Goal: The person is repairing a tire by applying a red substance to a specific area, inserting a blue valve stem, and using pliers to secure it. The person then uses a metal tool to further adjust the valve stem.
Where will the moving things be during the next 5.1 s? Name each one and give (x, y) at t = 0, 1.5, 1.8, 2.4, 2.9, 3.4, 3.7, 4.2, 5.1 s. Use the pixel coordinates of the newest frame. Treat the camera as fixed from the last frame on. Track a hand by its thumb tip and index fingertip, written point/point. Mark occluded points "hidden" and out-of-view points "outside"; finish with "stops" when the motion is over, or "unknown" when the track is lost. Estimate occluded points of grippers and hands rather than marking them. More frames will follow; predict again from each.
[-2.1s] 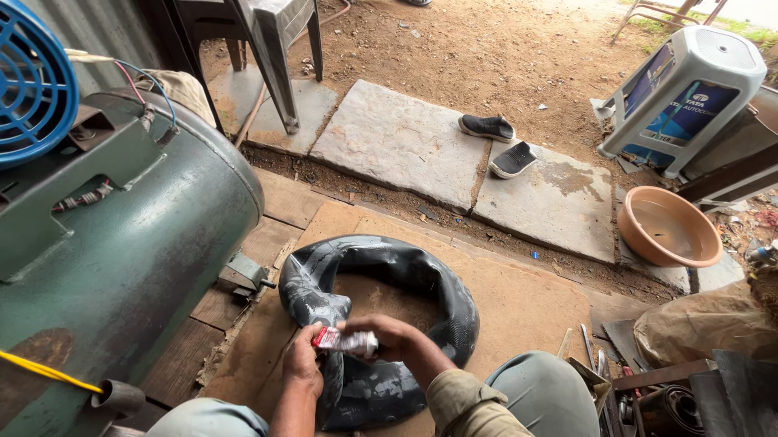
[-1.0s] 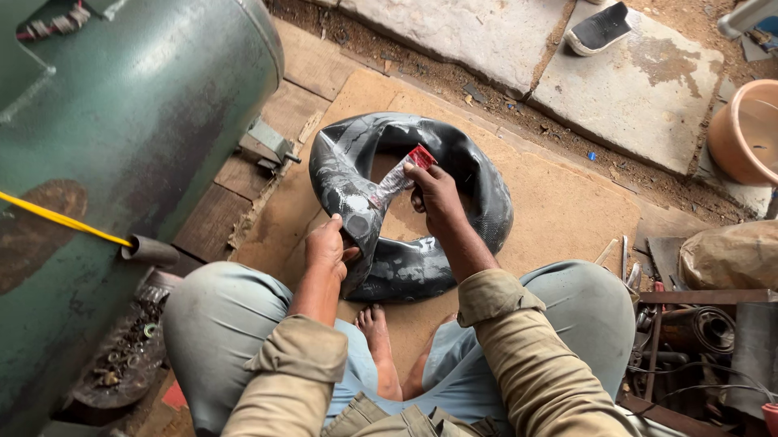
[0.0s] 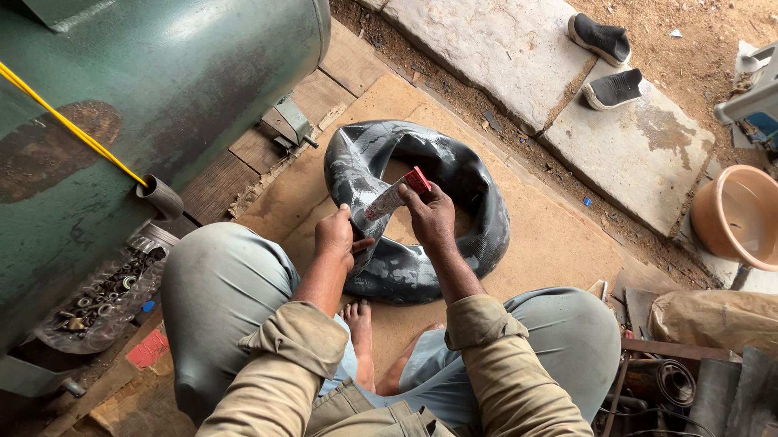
black rubber inner tube: (419, 147) (417, 145) (417, 145) (429, 153) (439, 154) (426, 154) (423, 152) (427, 155) (435, 162)
red and silver glue tube: (396, 194) (392, 194) (422, 175) (393, 208) (360, 227) (370, 220) (374, 219) (371, 227) (406, 189)
left hand: (344, 203)/(357, 213) (345, 200)/(356, 212) (343, 199)/(354, 210) (384, 224)/(378, 213) (372, 219)/(373, 221) (383, 228)/(362, 196) (383, 236)/(365, 200) (379, 227)/(363, 207) (387, 231)/(372, 216)
right hand: (401, 187)/(405, 186) (397, 187)/(402, 186) (439, 169)/(436, 174) (415, 208)/(405, 210) (417, 214)/(408, 217) (427, 191)/(412, 191) (399, 203)/(392, 196) (385, 224)/(376, 218) (365, 221)/(390, 231)

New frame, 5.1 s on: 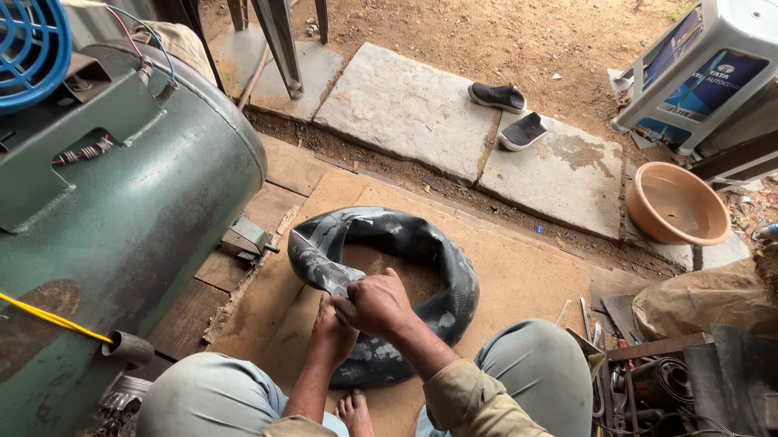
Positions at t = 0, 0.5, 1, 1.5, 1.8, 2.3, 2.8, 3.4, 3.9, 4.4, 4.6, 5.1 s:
black rubber inner tube: (387, 232) (372, 219) (389, 226) (387, 224) (387, 223) (390, 224) stops
red and silver glue tube: (366, 263) (378, 238) (386, 265) (372, 276) stops
left hand: (359, 306)/(344, 295) (319, 282)/(327, 288) (321, 297)/(328, 294) (331, 297)/(338, 287) (331, 299)/(337, 288) (331, 302)/(337, 292) stops
right hand: (334, 304)/(359, 307) (412, 232)/(411, 235) (357, 281)/(360, 281) (351, 292)/(357, 289) (350, 294)/(357, 290) (352, 291)/(356, 289) (351, 292)/(354, 290) (354, 294)/(359, 296) (356, 289)/(357, 288) (352, 292)/(355, 291) stops

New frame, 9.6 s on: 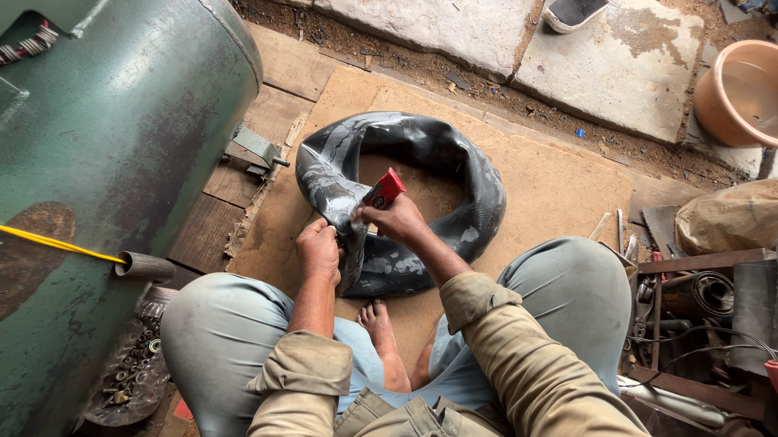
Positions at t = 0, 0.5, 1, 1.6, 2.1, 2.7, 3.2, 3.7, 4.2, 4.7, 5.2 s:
black rubber inner tube: (401, 136) (404, 137) (419, 135) (456, 131) (444, 130) (452, 122) (409, 137) (399, 145) (387, 142) stops
red and silver glue tube: (383, 192) (388, 189) (593, 73) (644, 273) (612, 277) (646, 256) hidden hidden hidden hidden hidden
left hand: (333, 227)/(337, 216) (333, 228)/(336, 216) (332, 224)/(331, 214) (317, 213)/(320, 210) (299, 211)/(300, 214) (325, 203)/(326, 203) (327, 209)/(324, 214) (330, 224)/(319, 208) (345, 220)/(350, 218) (357, 224)/(361, 219) (363, 222)/(363, 221)
right hand: (361, 209)/(362, 211) (365, 208)/(366, 211) (582, 79)/(577, 83) (629, 280)/(627, 286) (593, 302)/(591, 299) (622, 256)/(621, 260) (597, 210)/(607, 209) (381, 199)/(379, 191) (374, 211)/(368, 209) (373, 213)/(366, 206) (370, 221)/(361, 214)

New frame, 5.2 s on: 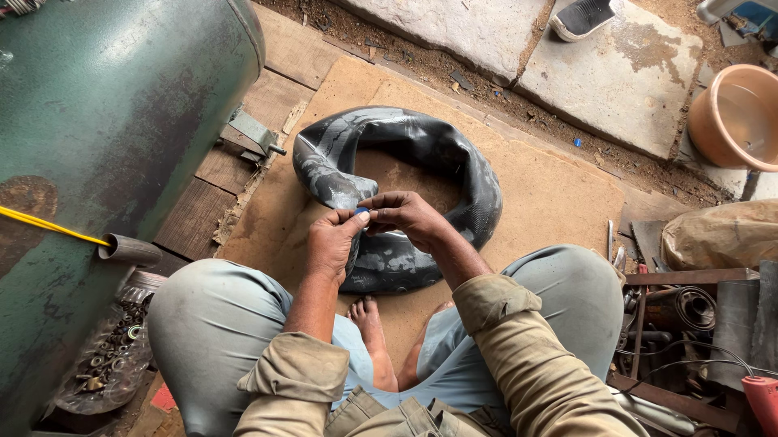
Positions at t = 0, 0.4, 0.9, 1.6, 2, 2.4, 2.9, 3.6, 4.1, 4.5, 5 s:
silver foil patch backing: hidden hidden hidden hidden hidden hidden hidden hidden (369, 211) (406, 193) (450, 172)
left hand: (366, 213)/(365, 213) (343, 202)/(356, 212) (360, 210)/(362, 215) (362, 216)/(364, 212) (365, 217)/(368, 215) (366, 218)/(368, 217) (365, 218)/(366, 217) (358, 218)/(360, 216) (360, 220)/(361, 218) (351, 217)/(352, 215) (350, 214)/(350, 211)
right hand: (372, 213)/(362, 206) (370, 215)/(361, 208) (371, 211)/(365, 209) (374, 205)/(367, 200) (375, 206)/(366, 203) (374, 207)/(365, 205) (373, 208)/(365, 204) (370, 209)/(368, 213) (371, 207)/(370, 209) (469, 189)/(456, 178) (420, 167)/(414, 168)

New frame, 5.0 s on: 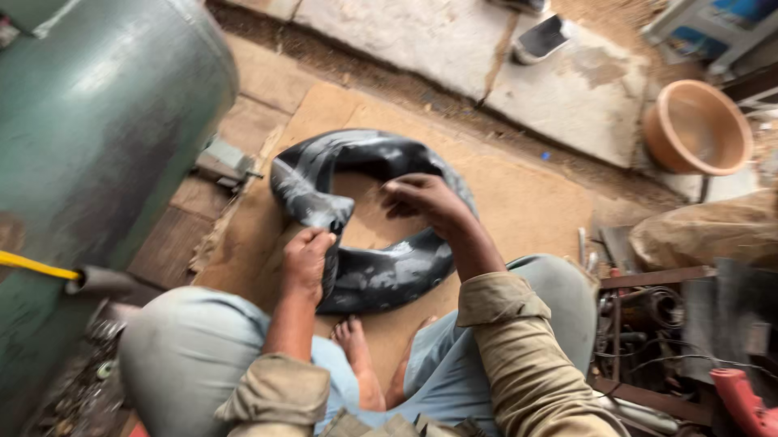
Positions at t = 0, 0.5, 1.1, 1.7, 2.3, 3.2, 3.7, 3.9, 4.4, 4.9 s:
small blue tire patch: (334, 227) (344, 229) (347, 231) (345, 234) (341, 233) (328, 231) (331, 231) (327, 225) (317, 233) (320, 233)
silver foil patch backing: (416, 193) (465, 167) stops
blue plastic patch film: hidden hidden hidden hidden hidden hidden (342, 218) (383, 196) (496, 137) hidden
left hand: (330, 234)/(330, 231) (338, 235)/(340, 231) (336, 229)/(337, 229) (339, 231)/(342, 234) (331, 231)/(334, 232) (322, 229)/(324, 228) (324, 231)/(324, 230) (318, 231)/(320, 229) (309, 231)/(310, 231) (313, 229)/(314, 229)
right hand: (397, 184)/(391, 186) (355, 219)/(352, 220) (355, 227)/(354, 213) (351, 229)/(354, 211) (349, 226)/(351, 214) (337, 229)/(334, 228) (347, 210)/(346, 218) (370, 226)/(370, 232) (343, 207)/(341, 207) (333, 231)/(331, 222)

